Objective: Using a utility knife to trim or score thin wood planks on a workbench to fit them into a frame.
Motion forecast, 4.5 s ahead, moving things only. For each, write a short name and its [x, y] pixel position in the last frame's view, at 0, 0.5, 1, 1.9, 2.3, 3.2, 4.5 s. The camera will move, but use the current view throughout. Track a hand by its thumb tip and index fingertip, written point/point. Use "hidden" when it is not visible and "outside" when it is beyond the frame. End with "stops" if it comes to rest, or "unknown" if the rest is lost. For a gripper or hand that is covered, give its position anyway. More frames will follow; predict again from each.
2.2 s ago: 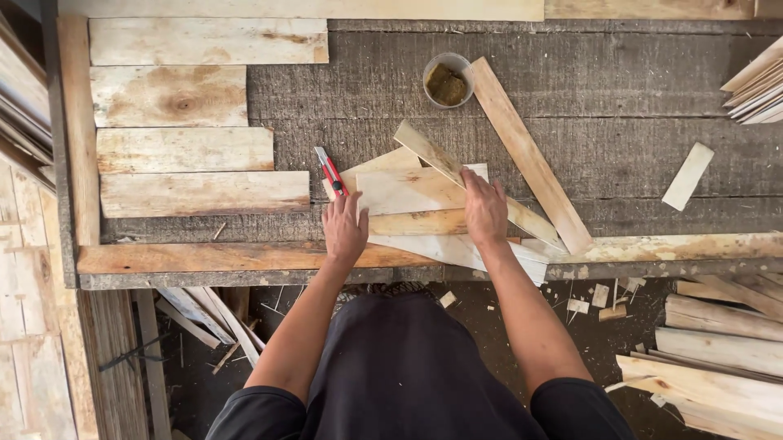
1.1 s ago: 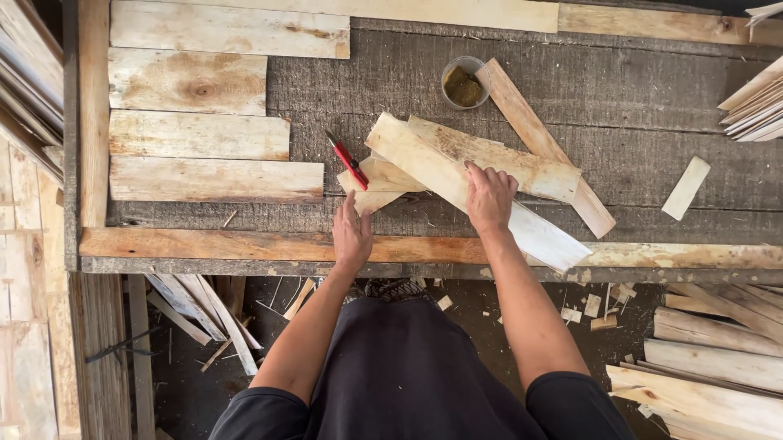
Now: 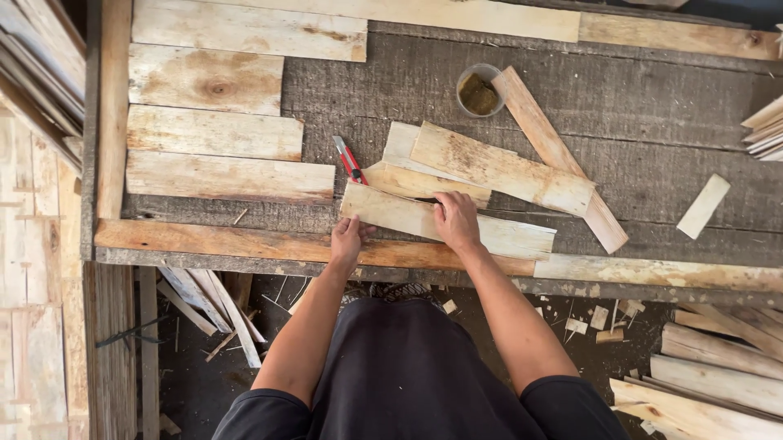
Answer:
red utility knife: [349, 160] [346, 161] [346, 155] [419, 207] [387, 201] [220, 180] [204, 179]
long pale wood plank: [445, 222] [447, 226] [448, 226] [425, 231] [395, 225] [236, 204] [225, 203]
left hand: [356, 214]/[363, 221] [355, 220]/[359, 224] [358, 221]/[362, 223] [325, 218]/[331, 217] [301, 223]/[287, 224] [186, 224]/[162, 195] [148, 214]/[132, 195]
right hand: [438, 205]/[435, 196] [361, 186]/[362, 163] [364, 178]/[363, 166] [420, 213]/[424, 211] [388, 207]/[397, 207] [229, 187]/[236, 187] [215, 185]/[223, 183]

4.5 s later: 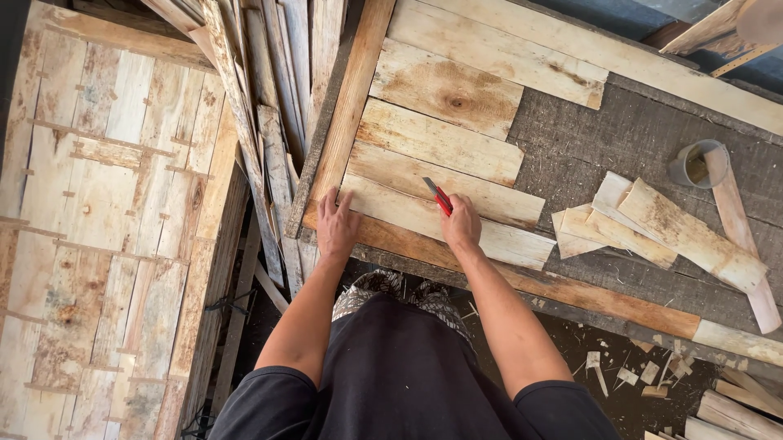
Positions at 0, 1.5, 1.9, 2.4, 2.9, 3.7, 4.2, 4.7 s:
red utility knife: [440, 198] [439, 199] [410, 217] [418, 213] [417, 218] [417, 214] [427, 194] [425, 190]
left hand: [358, 214]/[348, 190] [368, 218]/[356, 192] [368, 217]/[355, 192] [370, 219]/[354, 191] [369, 220]/[353, 192] [389, 231]/[382, 201] stops
right hand: [440, 204]/[446, 203] [438, 204]/[445, 203] [418, 224]/[422, 200] [426, 227]/[430, 193] [406, 235]/[428, 193] [406, 236]/[427, 192] [427, 200]/[432, 197] [429, 203]/[436, 197]

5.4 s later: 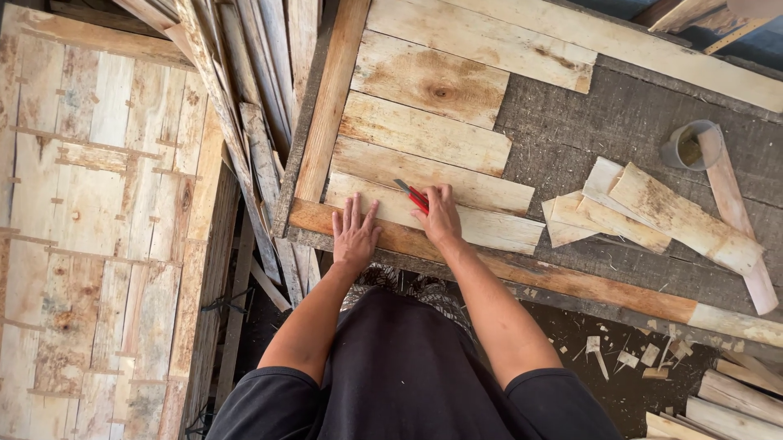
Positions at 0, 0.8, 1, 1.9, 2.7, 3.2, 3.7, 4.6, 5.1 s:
red utility knife: [415, 197] [435, 189] [435, 189] [423, 215] [353, 189] [346, 190] [344, 190] [345, 189] [352, 191]
left hand: [379, 229]/[375, 200] [388, 226]/[370, 199] [388, 226]/[371, 197] [385, 221]/[373, 200] [380, 223]/[359, 199] [380, 225]/[358, 201] [381, 223]/[356, 202] [381, 220]/[356, 200] [380, 220]/[355, 196]
right hand: [411, 215]/[422, 194] [436, 200]/[442, 193] [437, 199]/[442, 192] [423, 225]/[430, 210] [367, 202]/[361, 178] [363, 204]/[347, 182] [369, 203]/[345, 182] [370, 202]/[347, 181] [378, 205]/[355, 182]

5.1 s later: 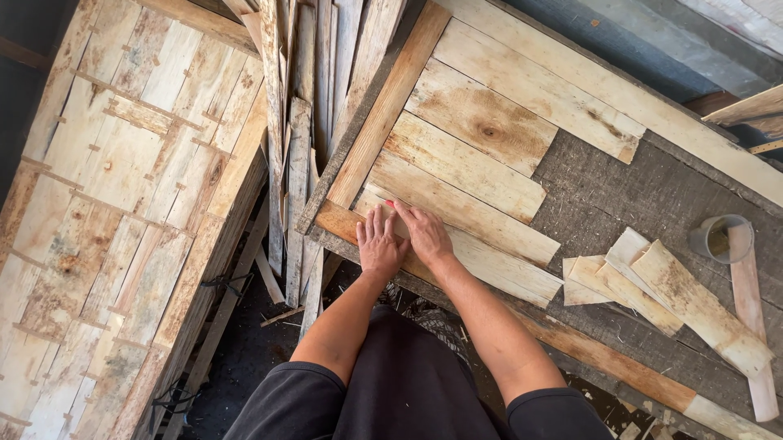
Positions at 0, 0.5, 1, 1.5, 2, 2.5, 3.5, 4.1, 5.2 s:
red utility knife: [391, 204] [398, 207] [404, 211] [409, 211] [413, 213] [417, 218] [440, 232] [443, 233] [471, 249]
left hand: [409, 238]/[391, 209] [410, 238]/[391, 210] [411, 238]/[390, 211] [413, 239]/[378, 199] [412, 238]/[385, 196] [409, 237]/[383, 196] [409, 239]/[390, 198] [429, 247]/[417, 209] [435, 248]/[428, 213]
right hand: [412, 224]/[397, 197] [420, 227]/[403, 200] [425, 232]/[409, 205] [434, 232]/[413, 208] [436, 235]/[416, 208] [441, 238]/[422, 213] [462, 253]/[445, 228] [468, 256]/[448, 230] [495, 271]/[475, 248]

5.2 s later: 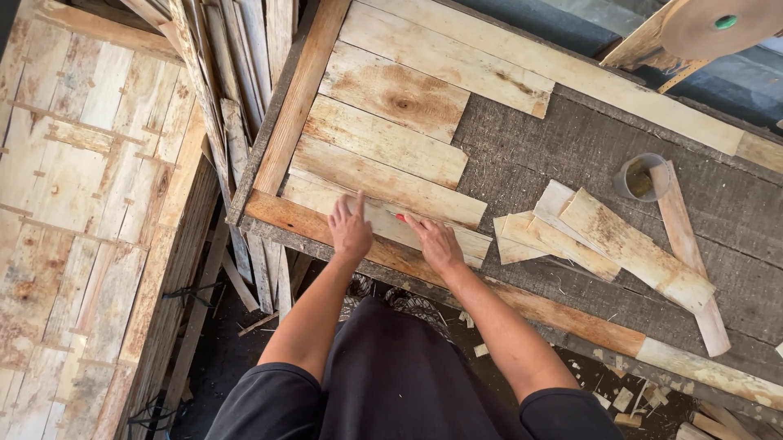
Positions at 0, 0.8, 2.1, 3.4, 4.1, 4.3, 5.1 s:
red utility knife: [403, 218] [410, 221] [443, 233] [507, 261] [507, 257] [474, 249] [438, 279]
thin pale wood sliver: hidden hidden hidden [397, 210] [397, 210] [396, 210] [350, 309]
right hand: [429, 236]/[406, 216] [439, 239]/[415, 218] [468, 253]/[447, 231] [529, 280]/[510, 259] [510, 263]/[511, 257] [478, 256]/[478, 241] [439, 295]/[426, 285]

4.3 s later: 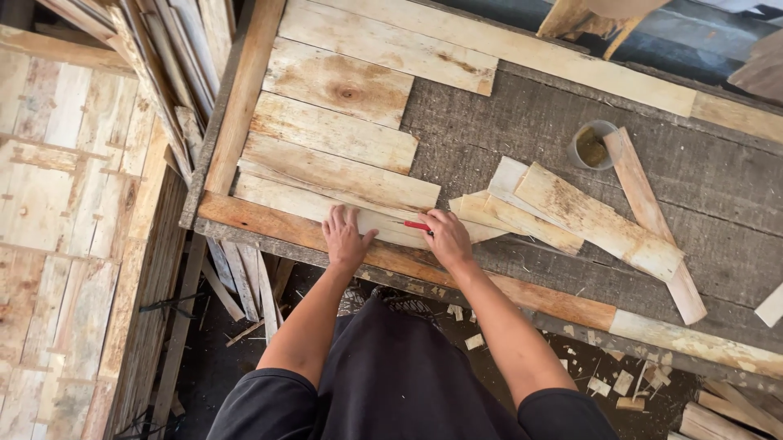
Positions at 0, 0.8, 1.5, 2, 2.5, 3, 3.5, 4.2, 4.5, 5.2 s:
red utility knife: [418, 226] [386, 259] [419, 225] [416, 226] [363, 206] [359, 208] [385, 205] stops
long pale wood plank: [338, 211] [321, 206] [317, 202] stops
thin pale wood sliver: [340, 196] [302, 297] hidden hidden hidden hidden hidden hidden hidden hidden
left hand: [378, 231]/[353, 208] [305, 195]/[299, 193] [309, 210]/[292, 181] [304, 205]/[289, 180] [303, 205]/[294, 170] stops
right hand: [423, 233]/[421, 217] [388, 275]/[375, 267] [415, 233]/[421, 227] [412, 233]/[417, 224] [367, 216]/[370, 193] [364, 220]/[366, 198] [384, 215]/[393, 193] stops

